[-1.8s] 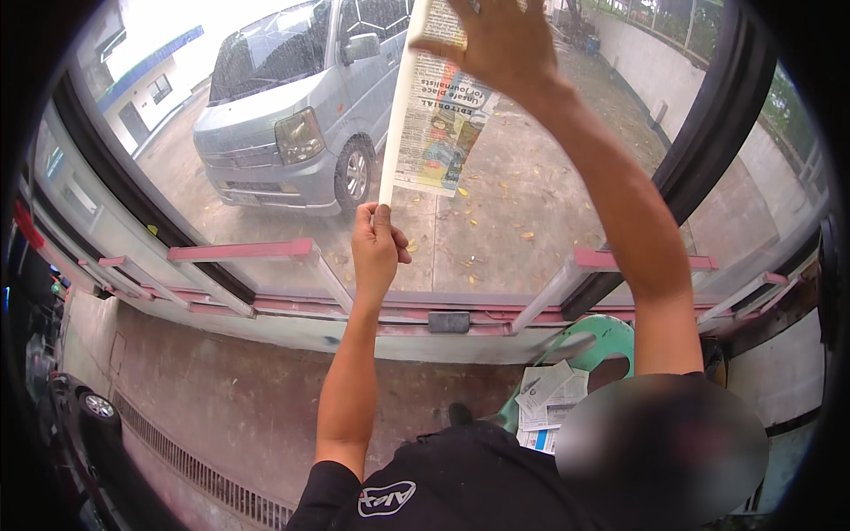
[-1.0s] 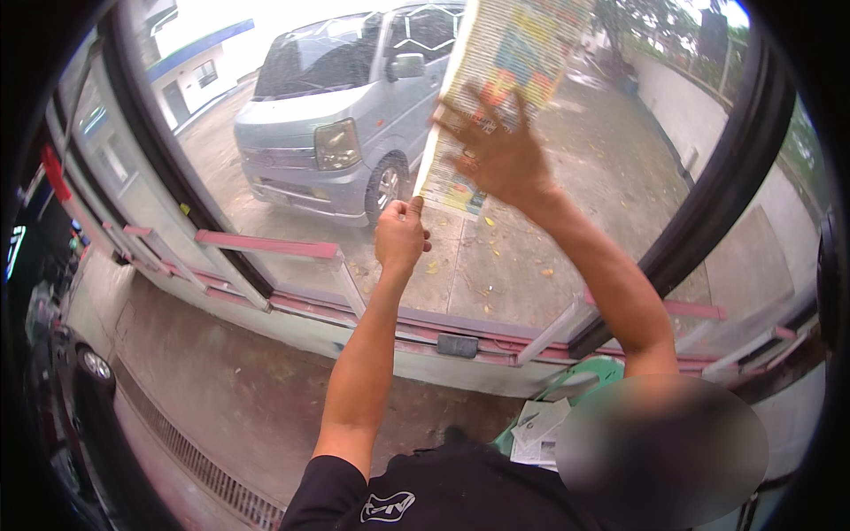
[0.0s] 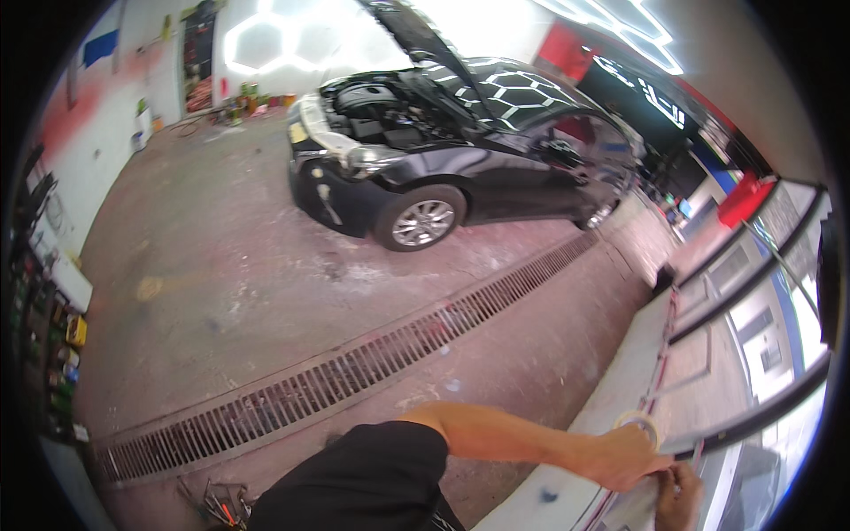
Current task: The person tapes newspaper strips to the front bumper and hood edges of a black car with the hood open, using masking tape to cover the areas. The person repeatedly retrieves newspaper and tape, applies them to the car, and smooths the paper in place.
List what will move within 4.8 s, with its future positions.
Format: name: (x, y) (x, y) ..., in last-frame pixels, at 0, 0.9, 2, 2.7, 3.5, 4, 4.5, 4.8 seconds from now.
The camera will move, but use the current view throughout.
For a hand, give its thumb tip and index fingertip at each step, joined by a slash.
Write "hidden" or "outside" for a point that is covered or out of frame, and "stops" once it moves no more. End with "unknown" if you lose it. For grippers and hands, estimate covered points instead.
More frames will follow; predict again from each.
newspaper strip with taped edge: outside (318, 209) (268, 97) (282, 72) (321, 38) (347, 11) (362, 1) (363, 2)
masking tape roll: (637, 431) (277, 178) (256, 84) (265, 63) (322, 38) (351, 9) outside outside
left hand: (636, 485)/(642, 475) (290, 183)/(291, 189) (258, 91)/(257, 92) (270, 68)/(270, 68) (318, 42)/(320, 43) (348, 15)/(351, 16) outside outside
right hand: (666, 471)/(665, 473) (297, 175)/(305, 161) (268, 95)/(273, 99) (297, 74)/(299, 77) (327, 32)/(328, 32) outside outside outside

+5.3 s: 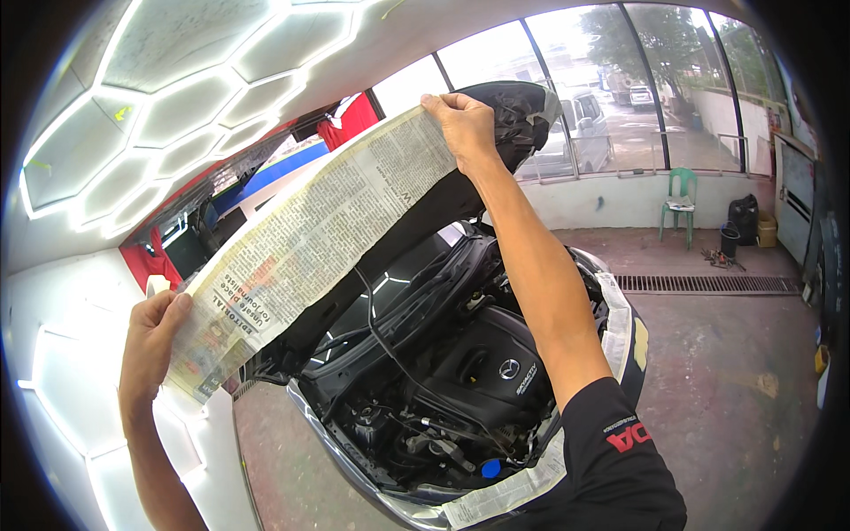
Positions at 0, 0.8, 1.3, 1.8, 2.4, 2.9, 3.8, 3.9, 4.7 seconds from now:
newspaper strip with taped edge: (313, 232) (299, 258) (286, 260) (298, 264) (301, 281) (301, 290) (293, 295) (294, 296) (285, 311)
masking tape roll: (158, 289) (159, 306) (137, 301) (171, 301) (196, 326) (213, 352) (215, 341) (214, 340) (223, 334)
left hand: (185, 296)/(194, 321) (192, 318)/(201, 339) (176, 301)/(186, 321) (197, 304)/(209, 325) (225, 328)/(239, 348) (255, 344)/(259, 356) (243, 329)/(255, 337) (242, 327)/(252, 338) (251, 319)/(261, 327)
right hand: (422, 98)/(427, 104) (401, 140)/(394, 112) (401, 150)/(389, 119) (378, 171)/(366, 136) (352, 186)/(338, 158) (346, 202)/(327, 171) (334, 226)/(312, 188) (334, 229)/(311, 190) (303, 302)/(267, 270)

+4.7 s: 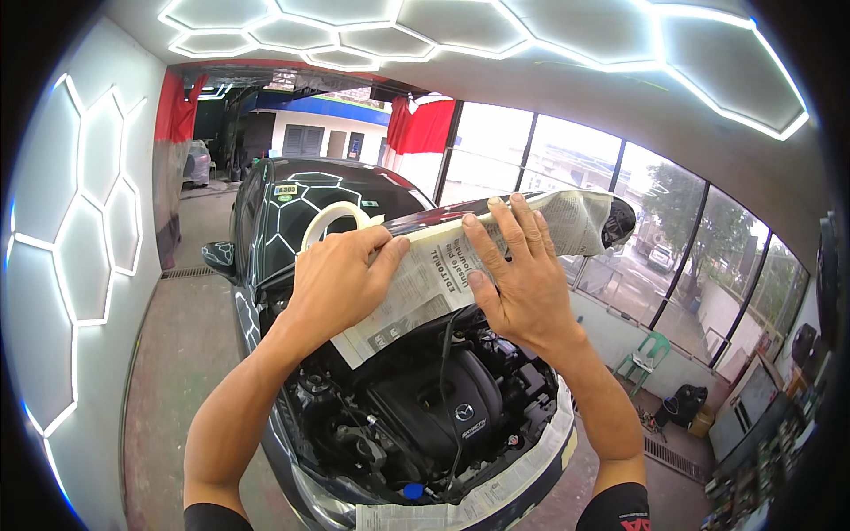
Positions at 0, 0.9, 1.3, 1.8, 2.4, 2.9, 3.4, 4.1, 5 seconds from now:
newspaper strip with taped edge: (449, 265) (437, 267) (432, 265) (427, 267) (455, 260) (479, 246) (485, 241) (485, 264) (469, 237)
masking tape roll: (336, 232) (269, 296) (293, 261) (298, 257) (273, 249) (261, 251) (266, 250) (349, 372) (416, 191)
left hand: (402, 246)/(386, 257) (336, 305)/(323, 311) (338, 249)/(339, 263) (346, 245)/(343, 261) (333, 258)/(338, 245) (316, 260)/(317, 249) (304, 258)/(304, 228) (352, 406)/(352, 346) (400, 259)/(415, 252)
right hand: (476, 272)/(468, 219) (461, 282)/(461, 219) (453, 282)/(453, 219) (420, 286)/(429, 223) (474, 237)/(467, 213) (600, 197)/(580, 191) (630, 188)/(620, 183) (381, 395)/(381, 382) (420, 285)/(419, 277)

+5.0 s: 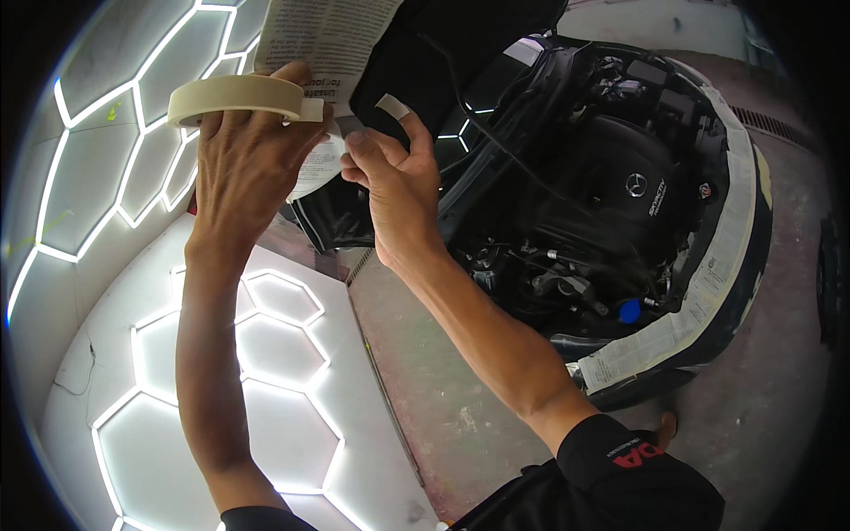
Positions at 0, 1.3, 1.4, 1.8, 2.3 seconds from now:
newspaper strip with taped edge: (325, 46) outside outside outside outside
masking tape roll: (235, 102) (311, 183) (332, 169) (385, 53) outside
left hand: (315, 136)/(317, 116) (353, 232)/(281, 133) (377, 229)/(313, 113) (423, 116)/(422, 33) outside
right hand: (353, 131)/(385, 112) (370, 168)/(348, 132) (380, 215)/(352, 137) (483, 40)/(488, 19) outside

